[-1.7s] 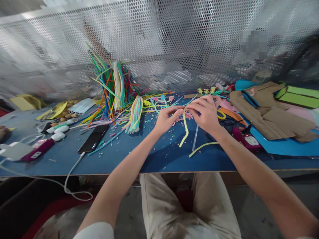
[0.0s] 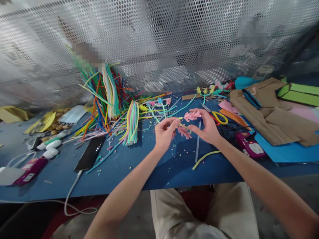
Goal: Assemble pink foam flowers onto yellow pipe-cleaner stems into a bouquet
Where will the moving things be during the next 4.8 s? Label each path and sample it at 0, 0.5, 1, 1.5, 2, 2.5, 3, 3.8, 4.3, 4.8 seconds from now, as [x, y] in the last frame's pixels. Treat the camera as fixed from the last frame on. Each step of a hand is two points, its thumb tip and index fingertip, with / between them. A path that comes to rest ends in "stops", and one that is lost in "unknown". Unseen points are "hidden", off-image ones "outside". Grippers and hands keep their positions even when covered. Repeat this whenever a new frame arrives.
pink flower sprig with yellow pipe-cleaner stem: [182, 124] [185, 122] [183, 125] [184, 127] [186, 126] [185, 128] [184, 132] [186, 129] stops
left hand: [179, 121]/[178, 123] [182, 123]/[181, 125] [181, 123]/[180, 127] [183, 127]/[182, 125] [183, 126]/[182, 125] [184, 126]/[184, 124] [187, 130]/[185, 129] [188, 127]/[189, 131] [187, 125]/[187, 127] [186, 127]/[187, 127]
right hand: [188, 127]/[190, 113] [193, 122]/[192, 119] [193, 126]/[195, 108] [187, 126]/[186, 126] [189, 123]/[189, 124] [188, 127]/[187, 128] [188, 130]/[187, 132] [190, 128]/[186, 127] [189, 126]/[188, 126] [191, 126]/[189, 121]

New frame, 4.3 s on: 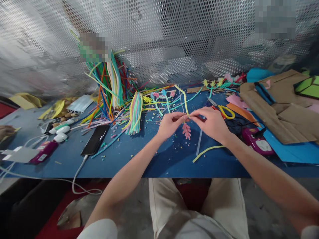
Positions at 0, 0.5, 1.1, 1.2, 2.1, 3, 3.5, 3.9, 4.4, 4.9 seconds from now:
pink flower sprig with yellow pipe-cleaner stem: [187, 119] [188, 121] [187, 121] [186, 121] [186, 124] [186, 126] [191, 118] [189, 122] [197, 114] [191, 116]
left hand: [189, 117]/[190, 119] [189, 118]/[190, 119] [187, 118]/[188, 116] [186, 119]/[188, 119] [191, 123]/[190, 117] [177, 109]/[178, 104] [192, 110]/[196, 111] [194, 115]/[185, 117] [197, 122]/[196, 129] [182, 109]/[176, 118]
right hand: [192, 117]/[190, 118] [194, 118]/[192, 113] [193, 118]/[190, 118] [192, 119]/[190, 120] [192, 119]/[190, 122] [191, 125]/[187, 125] [197, 117]/[192, 118] [197, 120]/[190, 118] [204, 107]/[201, 109] [200, 112]/[198, 112]

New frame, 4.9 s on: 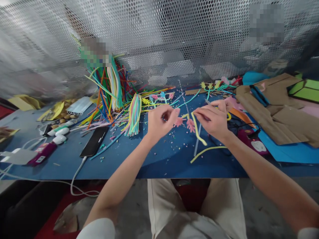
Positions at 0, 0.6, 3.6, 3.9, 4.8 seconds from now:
pink flower sprig with yellow pipe-cleaner stem: [188, 118] [185, 127] [186, 120] [186, 127] [190, 116]
left hand: [179, 111]/[174, 120] [189, 128]/[184, 128] [176, 110]/[176, 108] [175, 108]/[174, 110] [181, 123]/[178, 127]
right hand: [196, 114]/[194, 114] [190, 122]/[188, 122] [194, 121]/[188, 120] [193, 124]/[187, 123] [198, 113]/[195, 113]

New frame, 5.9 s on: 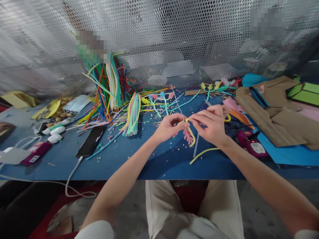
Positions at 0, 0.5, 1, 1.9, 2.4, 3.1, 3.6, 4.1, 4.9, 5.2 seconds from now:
left hand: [191, 126]/[186, 126] [189, 128]/[192, 122] [186, 126]/[191, 121] [184, 122]/[184, 112] [186, 124]/[189, 119] [184, 121]/[186, 119] stops
right hand: [192, 120]/[190, 119] [191, 122]/[188, 122] [191, 123]/[189, 122] [193, 122]/[190, 121] [192, 121]/[191, 120] [187, 122]/[187, 121] [186, 123]/[185, 122] [185, 123]/[186, 122] [192, 123]/[185, 130] [188, 123]/[186, 122]

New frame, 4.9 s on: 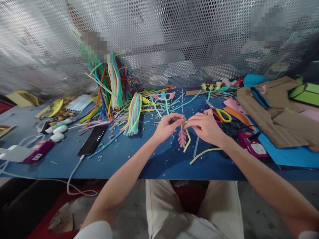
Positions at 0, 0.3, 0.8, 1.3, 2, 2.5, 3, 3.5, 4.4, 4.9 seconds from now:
pink flower sprig with yellow pipe-cleaner stem: [183, 127] [184, 126] [184, 127] [184, 124] [185, 121] [185, 122] [185, 123] [184, 125] stops
left hand: [186, 120]/[185, 120] [186, 121]/[185, 119] [186, 122]/[184, 127] [186, 120]/[188, 115] [186, 122]/[190, 118] [184, 122]/[188, 117] [184, 122]/[187, 120] [186, 123]/[186, 123] [191, 129]/[186, 128] [188, 130]/[189, 131]
right hand: [192, 123]/[185, 130] [188, 123]/[187, 122] [189, 123]/[187, 124] [191, 122]/[189, 122] [188, 122]/[187, 124] [187, 123]/[185, 122] [189, 123]/[187, 126] [190, 123]/[188, 124] stops

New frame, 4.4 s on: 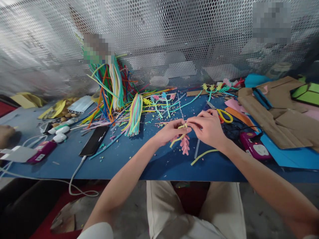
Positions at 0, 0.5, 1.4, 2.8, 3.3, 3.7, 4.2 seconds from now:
pink flower sprig with yellow pipe-cleaner stem: [184, 129] [184, 128] [186, 125] [186, 117] [186, 120] [191, 117] [183, 119]
left hand: [193, 130]/[187, 129] [189, 131]/[190, 132] [185, 121]/[185, 120] [188, 122]/[189, 119] [185, 121]/[186, 119] [174, 128]/[189, 118] [186, 120]/[185, 118]
right hand: [190, 122]/[187, 124] [192, 121]/[190, 123] [192, 121]/[191, 121] [192, 117]/[191, 119] [197, 112]/[193, 113] [203, 107]/[201, 109] [194, 113]/[192, 115]

